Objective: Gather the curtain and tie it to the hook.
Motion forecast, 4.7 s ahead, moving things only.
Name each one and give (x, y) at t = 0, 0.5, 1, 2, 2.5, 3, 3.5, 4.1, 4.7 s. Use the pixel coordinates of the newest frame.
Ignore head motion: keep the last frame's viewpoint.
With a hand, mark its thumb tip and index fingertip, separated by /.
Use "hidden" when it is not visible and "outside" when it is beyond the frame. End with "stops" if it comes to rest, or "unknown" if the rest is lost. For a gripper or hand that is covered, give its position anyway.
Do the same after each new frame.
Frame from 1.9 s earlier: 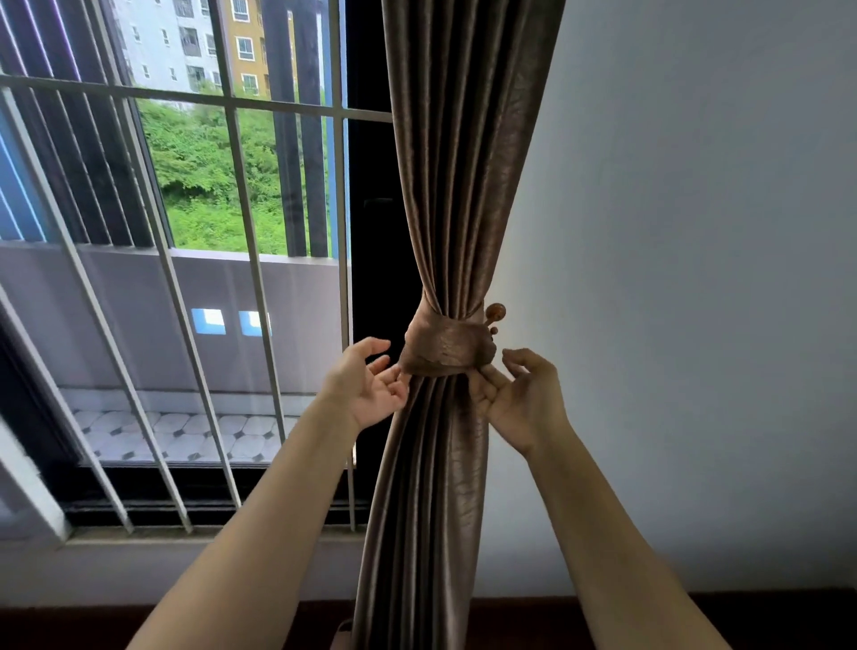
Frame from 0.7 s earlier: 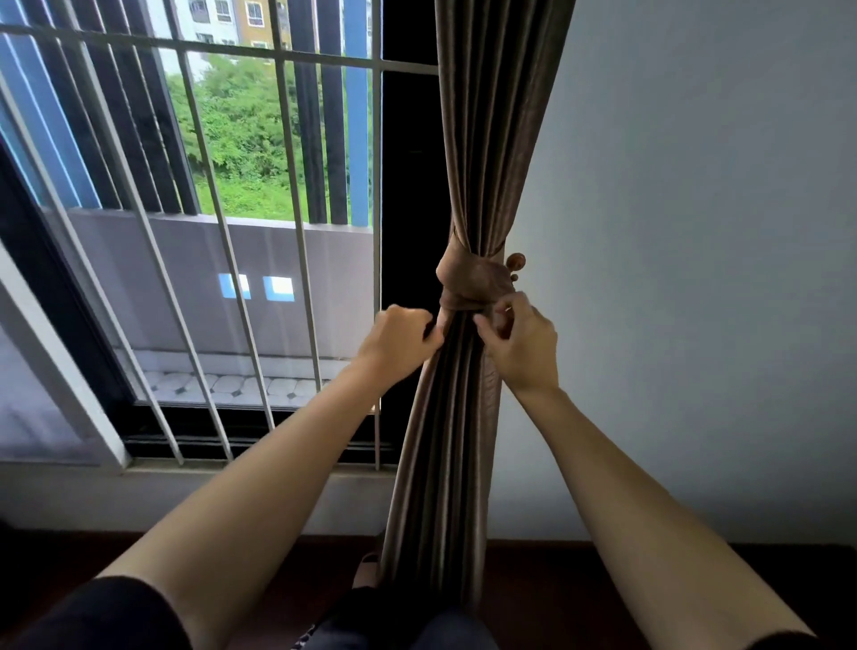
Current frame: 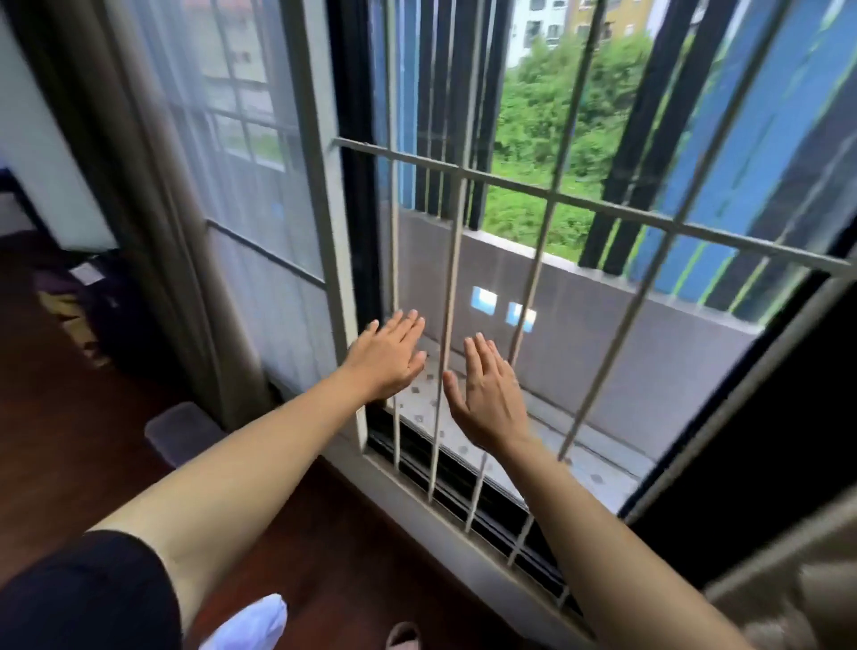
brown pleated curtain: (141, 214) (141, 214) (141, 214) (175, 158) (181, 168) (182, 173) (175, 163) stops
left hand: (422, 348)/(419, 312) (210, 274)/(206, 246) (52, 263)/(41, 240) (61, 140)/(70, 126) (77, 123)/(88, 106) (81, 146)/(100, 142) (81, 147)/(76, 151) (84, 149)/(68, 149) (84, 154)/(78, 153)
right hand: (446, 368)/(469, 333) (235, 293)/(261, 265) (76, 273)/(101, 249) (50, 190)/(85, 180) (75, 165)/(100, 154) (76, 209)/(102, 190) (78, 200)/(91, 185) (95, 220)/(120, 207) (83, 207)/(103, 201)

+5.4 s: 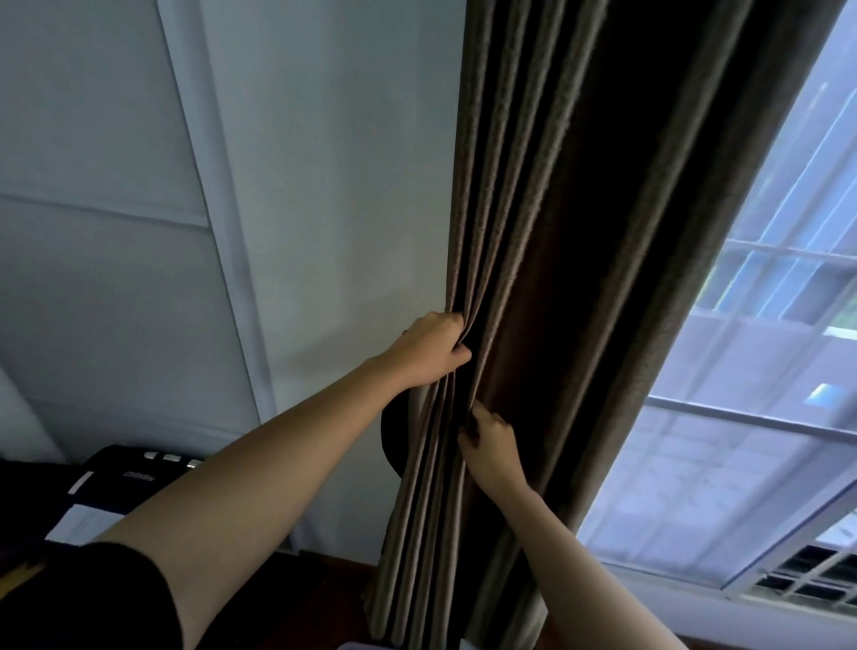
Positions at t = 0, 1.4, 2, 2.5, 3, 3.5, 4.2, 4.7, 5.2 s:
brown pleated curtain: (556, 308) (554, 315) (563, 319) (523, 317) (518, 312) (509, 306) (496, 290) (493, 295) (495, 318)
left hand: (462, 346)/(448, 350) (493, 350)/(479, 355) (511, 350)/(494, 354) (509, 351)/(492, 353) (511, 345)/(492, 346) (501, 354)/(486, 342) (460, 365)/(460, 357) (465, 347)/(471, 341) (467, 351)/(456, 354)
right hand: (461, 435)/(455, 404) (492, 430)/(488, 402) (533, 418)/(559, 371) (527, 422)/(521, 375) (500, 438)/(489, 382) (486, 408)/(491, 370) (518, 325)/(492, 316) (520, 341)/(505, 333) (513, 386)/(507, 365)

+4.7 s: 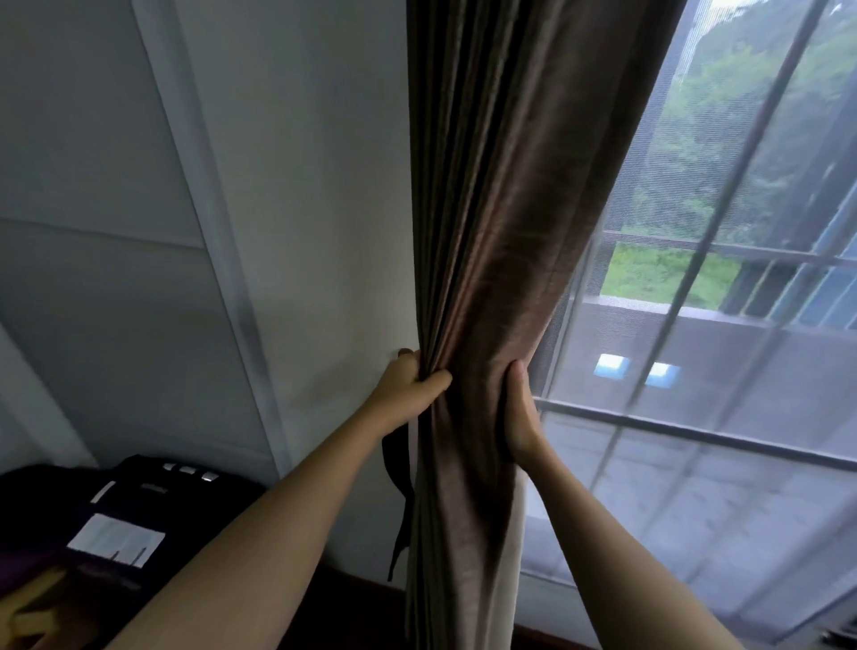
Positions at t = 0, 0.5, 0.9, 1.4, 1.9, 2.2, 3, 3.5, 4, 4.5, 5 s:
brown pleated curtain: (482, 315) (485, 340) (485, 355) (478, 349) (384, 328) (347, 313) (353, 308) (454, 327) (489, 320) (500, 322) (503, 320)
brown fabric tieback strap: (396, 458) (396, 458) (396, 458) (396, 458) (396, 458) (404, 429) (408, 451) (543, 484) (550, 459) (496, 453) (451, 456)
left hand: (449, 372)/(456, 366) (453, 376)/(443, 378) (469, 392)/(467, 404) (505, 414)/(483, 386) (412, 388)/(400, 365) (370, 359)/(358, 334) (374, 364)/(366, 334) (475, 387)/(454, 360) (509, 372)/(487, 360) (517, 383)/(505, 360) (507, 384)/(512, 370)
right hand: (513, 365)/(500, 355) (504, 414)/(501, 390) (490, 417)/(464, 404) unknown

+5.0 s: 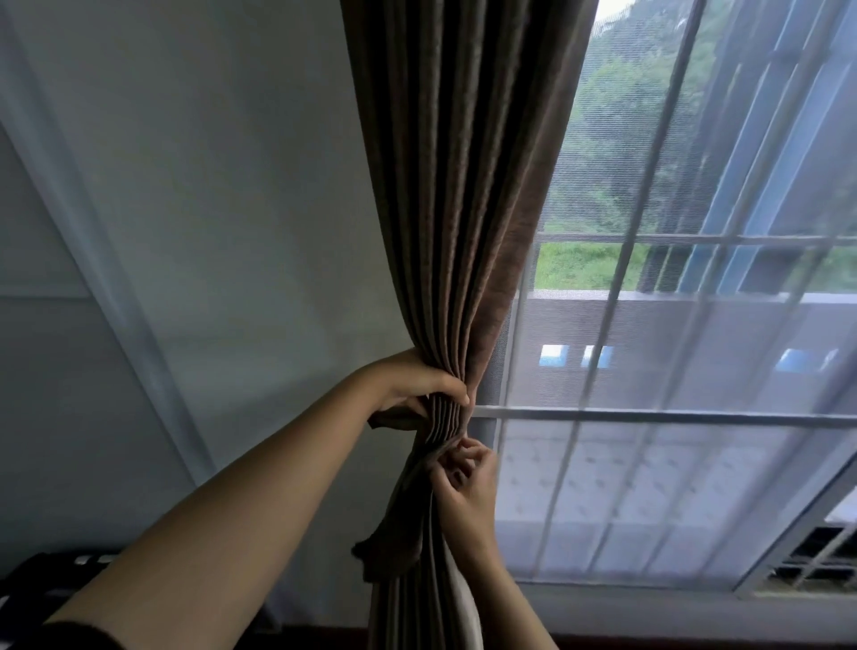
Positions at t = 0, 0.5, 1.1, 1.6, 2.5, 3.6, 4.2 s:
brown pleated curtain: (451, 335) (458, 339) (445, 341) (452, 347) (460, 358) (442, 378) (437, 371)
brown fabric tieback strap: (418, 489) (384, 461) (406, 449) (410, 447) (403, 454) (437, 481) (432, 489)
left hand: (465, 402)/(468, 386) (467, 412)/(465, 389) (402, 456)/(403, 439) (425, 458)/(431, 441) (409, 454)/(407, 455) (419, 442)/(442, 449) (411, 442)/(434, 450)
right hand: (429, 468)/(452, 451) (406, 447)/(446, 430) (418, 460)/(446, 420) (422, 437)/(443, 406) (420, 440)/(437, 423) (464, 485)/(444, 459) (450, 478)/(454, 470)

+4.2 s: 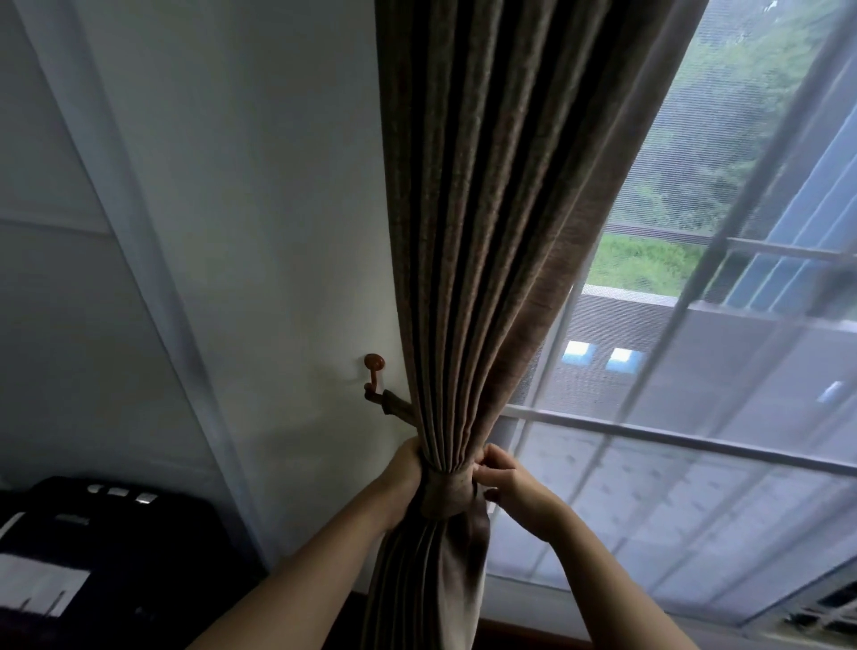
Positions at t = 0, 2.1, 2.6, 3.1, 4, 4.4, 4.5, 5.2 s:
brown pleated curtain: (466, 362) (451, 366) (470, 354) (472, 377) (473, 362) (479, 351) (480, 354) (479, 340)
brown fabric tieback strap: (447, 490) (444, 491) (451, 489) (456, 479) (457, 465) (449, 472) (447, 469) (412, 440)
left hand: (429, 433)/(453, 447) (424, 440)/(434, 434) (424, 417)/(433, 427) (439, 477)/(431, 469) (447, 474)/(440, 476) (431, 464)/(457, 445) (426, 457)/(450, 451) (369, 387)/(352, 377)
right hand: (466, 479)/(471, 469) (460, 462)/(470, 447) (487, 445)/(475, 439) (496, 508)/(486, 481) (469, 516)/(469, 506) (436, 444)/(478, 393) (434, 435)/(471, 396) (431, 417)/(453, 404)

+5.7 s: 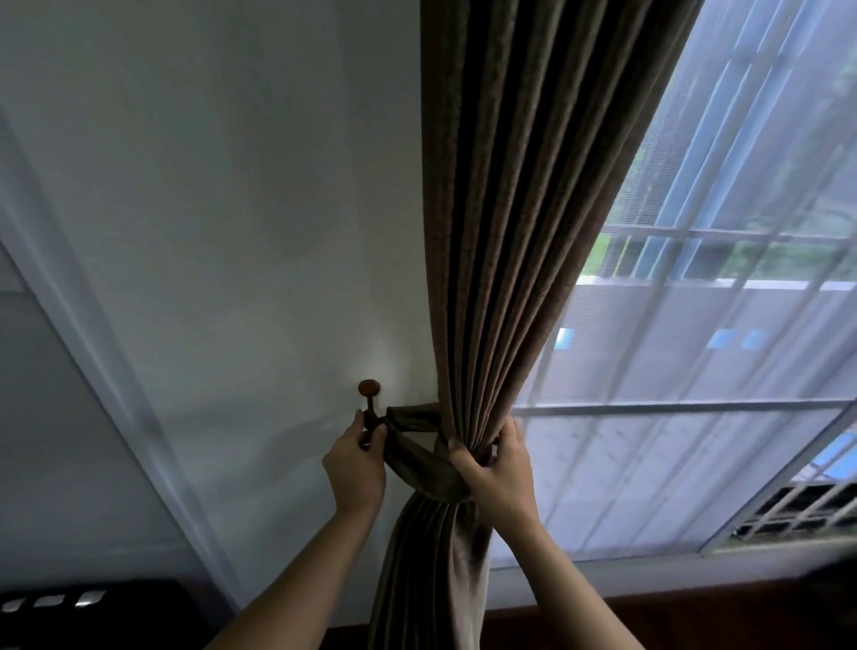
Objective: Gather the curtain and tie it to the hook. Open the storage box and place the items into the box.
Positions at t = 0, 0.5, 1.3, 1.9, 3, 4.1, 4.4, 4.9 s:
brown pleated curtain: (489, 355) (479, 354) (481, 357) (477, 360) (399, 386) (398, 519) (378, 489) (378, 489)
brown fabric tieback strap: (431, 472) (429, 468) (446, 464) (450, 466) (398, 446) (398, 446) hidden hidden
left hand: (378, 426)/(358, 410) (380, 423)/(368, 415) (376, 433)/(377, 416) (370, 424)/(373, 417) (355, 527)/(356, 481) outside/(367, 643) outside outside
right hand: (451, 445)/(470, 422) (442, 437)/(461, 417) (437, 479)/(464, 423) (431, 487)/(476, 453) (367, 550)/(379, 477) outside/(459, 605) outside outside

